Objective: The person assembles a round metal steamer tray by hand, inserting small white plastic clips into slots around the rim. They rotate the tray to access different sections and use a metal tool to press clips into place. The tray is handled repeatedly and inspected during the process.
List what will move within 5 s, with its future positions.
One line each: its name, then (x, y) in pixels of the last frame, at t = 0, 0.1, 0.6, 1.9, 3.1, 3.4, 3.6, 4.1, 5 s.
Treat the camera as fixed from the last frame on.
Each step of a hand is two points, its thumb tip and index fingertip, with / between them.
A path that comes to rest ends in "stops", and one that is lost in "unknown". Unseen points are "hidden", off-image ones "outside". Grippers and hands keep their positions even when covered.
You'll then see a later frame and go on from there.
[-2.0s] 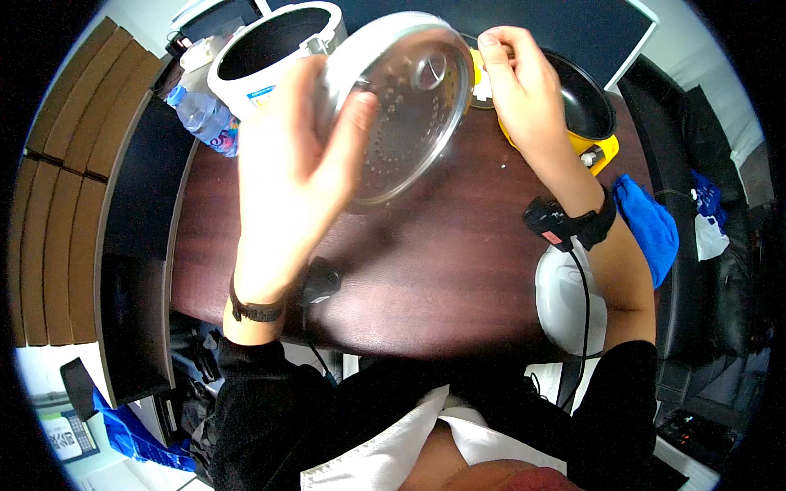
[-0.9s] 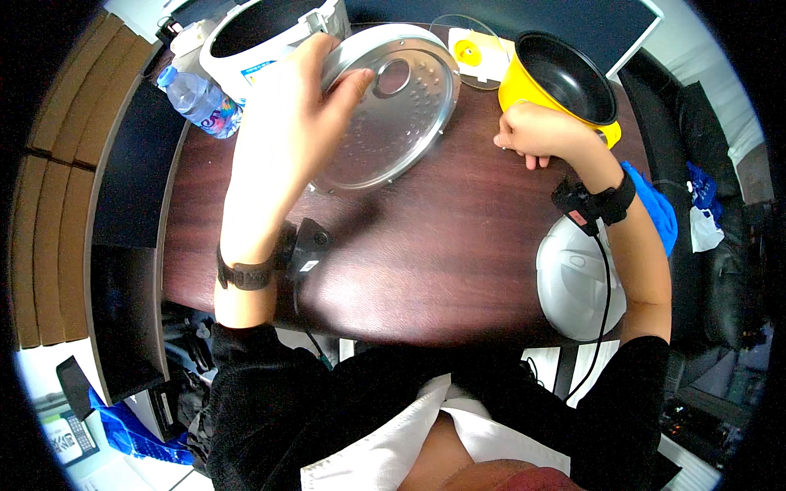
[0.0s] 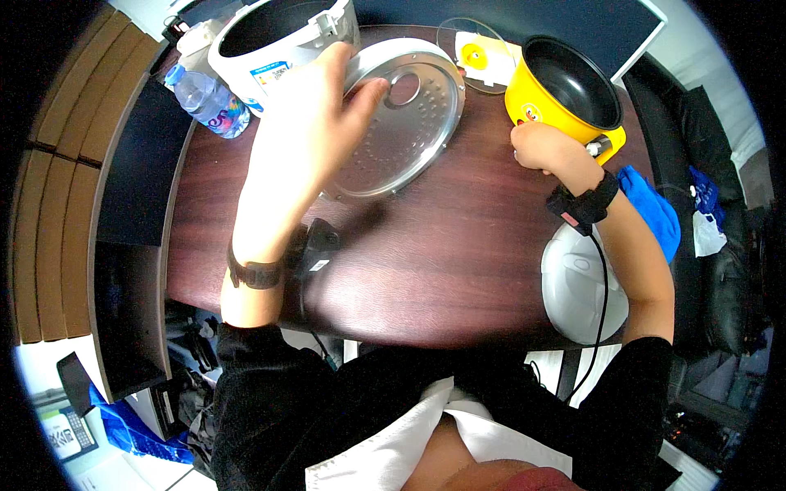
small silver screw: (512, 150) (512, 150) hidden (418, 72) (434, 71) (426, 73) (428, 72) (435, 66) hidden
left hand: (382, 82)/(351, 67) (375, 81)/(345, 69) (380, 80)/(345, 75) (403, 81)/(357, 81) (410, 85)/(369, 86) stops
right hand: (522, 153)/(532, 157) (531, 149)/(540, 156) (517, 145)/(518, 147) (422, 77)/(430, 76) (438, 73)/(445, 77) (436, 82)/(425, 98) (441, 74)/(432, 83) (439, 73)/(451, 70) (440, 78)/(440, 100)

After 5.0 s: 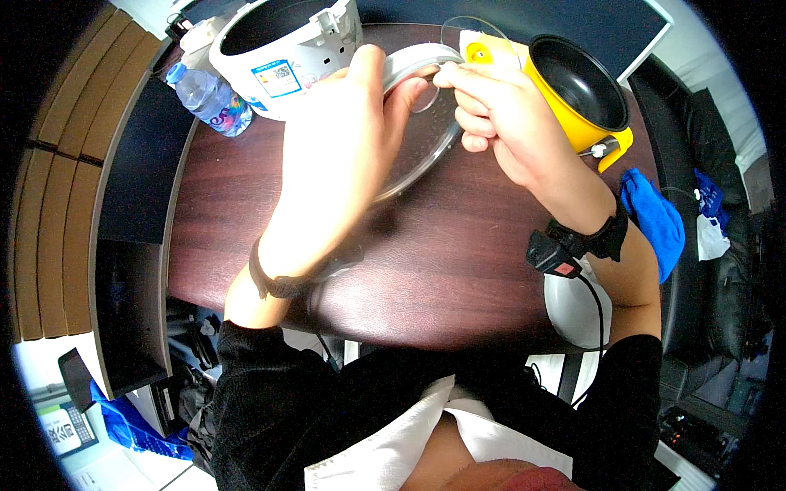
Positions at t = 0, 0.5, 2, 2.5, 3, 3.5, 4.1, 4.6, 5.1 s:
right hand: (447, 75)/(446, 98) (445, 71)/(460, 73) (449, 81)/(458, 78) (447, 76)/(468, 76) (440, 78)/(458, 70) (447, 78)/(458, 70) (446, 74)/(455, 64) (448, 75)/(461, 80) (446, 81)/(464, 77)

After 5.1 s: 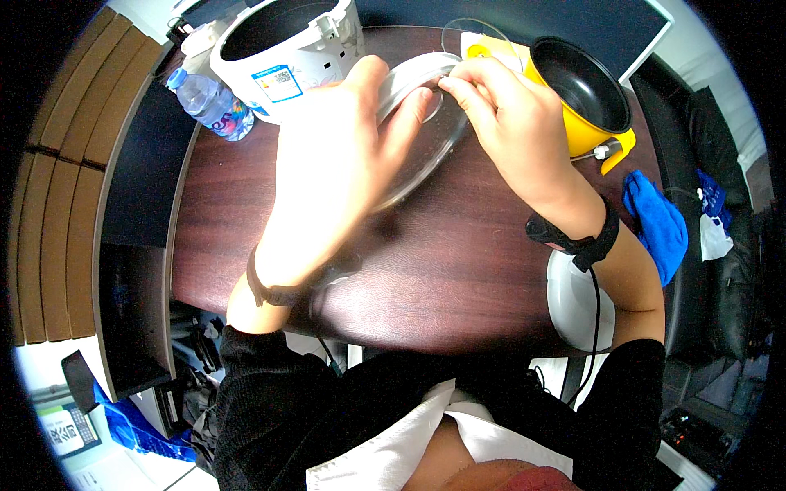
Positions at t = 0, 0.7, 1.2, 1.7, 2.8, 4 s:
right hand: (446, 85)/(464, 81) (449, 82)/(459, 89) (450, 85)/(463, 86) (454, 80)/(455, 95) (451, 91)/(459, 83) (450, 91)/(464, 91)

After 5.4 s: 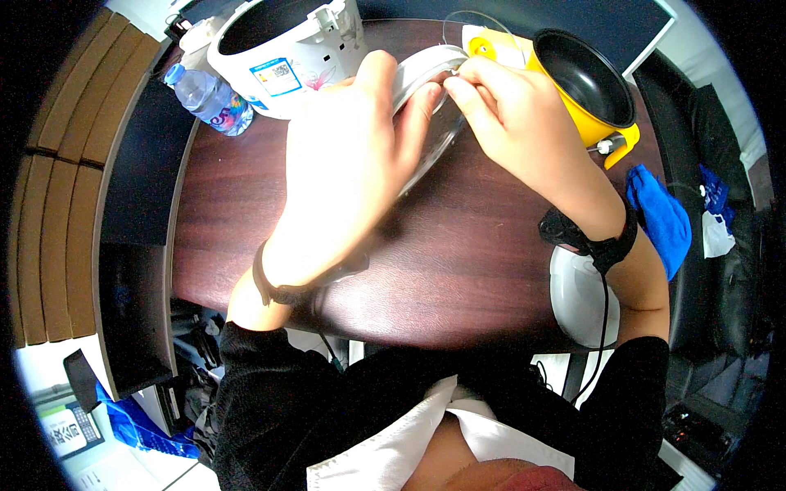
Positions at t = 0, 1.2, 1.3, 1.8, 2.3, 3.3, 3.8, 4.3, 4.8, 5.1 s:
round perforated metal tray with white rim: (414, 125) (415, 126) (415, 126) (414, 124) (416, 127) (410, 127) (409, 120) (409, 124) (407, 129) (398, 128)
small silver screw: (453, 74) hidden hidden hidden hidden hidden (445, 71) (434, 81) (422, 92) (427, 87)
left hand: (435, 93)/(389, 94) (435, 93)/(390, 95) (435, 94)/(390, 97) (436, 92)/(393, 88) (436, 98)/(391, 98) (438, 97)/(389, 99) (416, 84)/(375, 76) (434, 101)/(381, 81) (412, 107)/(371, 90) (412, 112)/(386, 79)
right hand: (451, 83)/(462, 84) (450, 80)/(458, 94) (451, 78)/(457, 99) (454, 82)/(455, 98) (455, 77)/(459, 104) (465, 75)/(460, 102) (452, 72)/(456, 43) (435, 97)/(448, 75) (435, 96)/(445, 68) (439, 100)/(465, 78)

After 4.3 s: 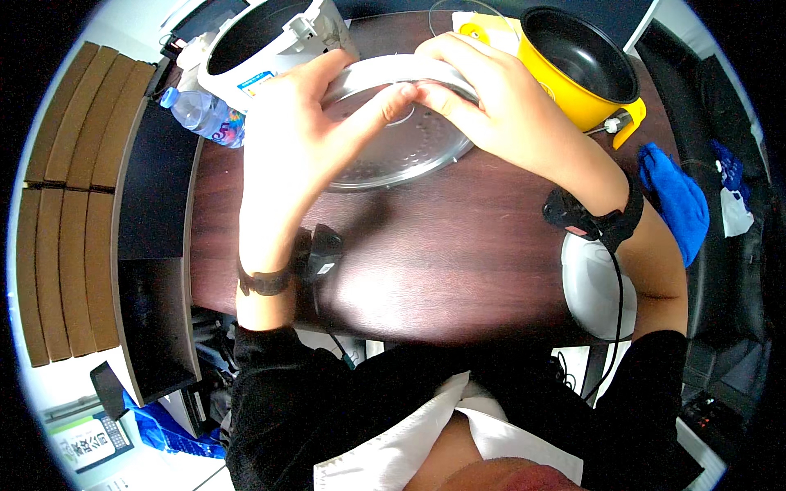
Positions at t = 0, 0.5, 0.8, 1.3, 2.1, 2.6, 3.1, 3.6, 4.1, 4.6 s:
round perforated metal tray with white rim: (393, 123) (391, 128) (380, 128) (387, 137) (390, 142) (384, 137) (394, 143) (384, 139) (392, 142) (398, 106)
small silver screw: (413, 76) (402, 89) (404, 84) hidden hidden hidden hidden hidden hidden hidden
left hand: (413, 97)/(361, 83) (391, 106)/(351, 94) (391, 111)/(364, 81) (416, 125)/(393, 78) (418, 124)/(398, 75) (415, 116)/(389, 74) (419, 127)/(400, 79) (413, 117)/(388, 70) (415, 121)/(388, 95) (360, 67)/(357, 44)
right hand: (415, 92)/(428, 68) (416, 91)/(423, 61) (420, 95)/(443, 69) (428, 83)/(437, 81) (428, 85)/(438, 93) (429, 86)/(438, 83) (436, 81)/(446, 107) (432, 79)/(440, 68) (430, 75)/(433, 99) (466, 19)/(455, 10)

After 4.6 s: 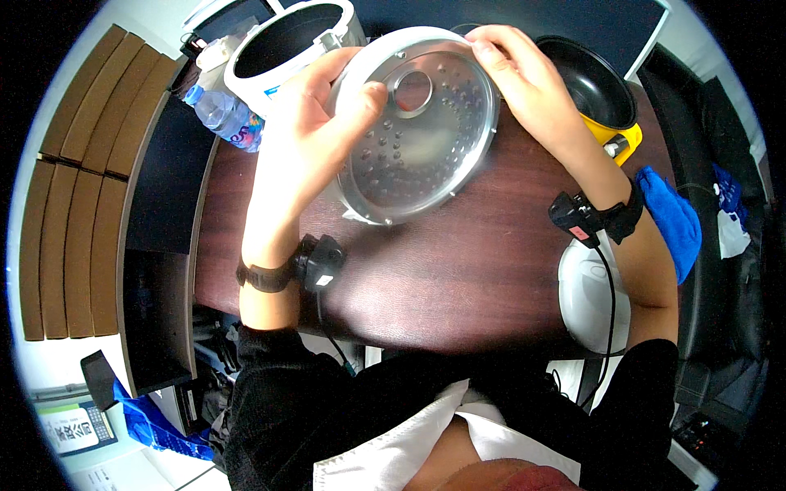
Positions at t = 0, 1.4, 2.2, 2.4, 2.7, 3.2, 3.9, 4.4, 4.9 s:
round perforated metal tray with white rim: (415, 125) (422, 144) (425, 159) (423, 167) (412, 170) (411, 173) (435, 209) stops
left hand: (387, 87)/(384, 66) (396, 93)/(372, 98) (399, 106)/(377, 95) (402, 112)/(384, 93) (398, 114)/(376, 103) (394, 116)/(375, 103) (408, 178)/(402, 146) (442, 239)/(464, 215) (431, 236)/(462, 217)
right hand: (481, 49)/(470, 39) (473, 111)/(458, 79) (484, 103)/(459, 92) (473, 108)/(448, 96) (472, 127)/(466, 114) (466, 132)/(469, 131) (487, 162)/(500, 155) (607, 182)/(613, 181) (630, 167)/(621, 141)

